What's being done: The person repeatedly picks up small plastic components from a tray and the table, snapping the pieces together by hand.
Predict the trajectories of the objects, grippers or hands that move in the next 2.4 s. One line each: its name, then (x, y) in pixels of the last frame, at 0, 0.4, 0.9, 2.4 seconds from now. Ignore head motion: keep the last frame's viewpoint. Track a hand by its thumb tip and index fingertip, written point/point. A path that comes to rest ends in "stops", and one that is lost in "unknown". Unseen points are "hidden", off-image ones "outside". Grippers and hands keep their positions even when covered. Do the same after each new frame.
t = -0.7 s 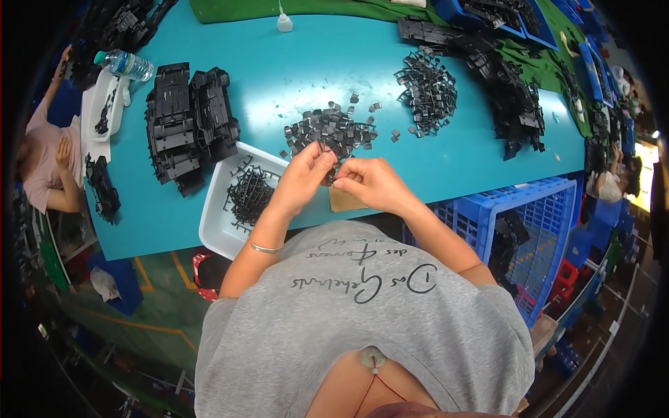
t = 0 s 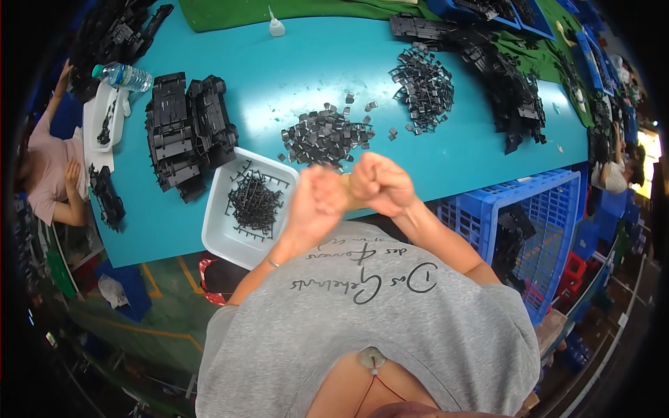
small black plastic rod piece: (322, 168) (319, 170) (338, 176) (370, 127)
small black square plastic piece: hidden (336, 148) (341, 177) (364, 128)
left hand: (313, 162)/(310, 183) (318, 169)/(326, 173) (333, 170)/(338, 173) (340, 167)/(340, 163)
right hand: (364, 178)/(363, 183) (344, 153)/(339, 140) (342, 182)/(348, 181) (374, 132)/(374, 128)

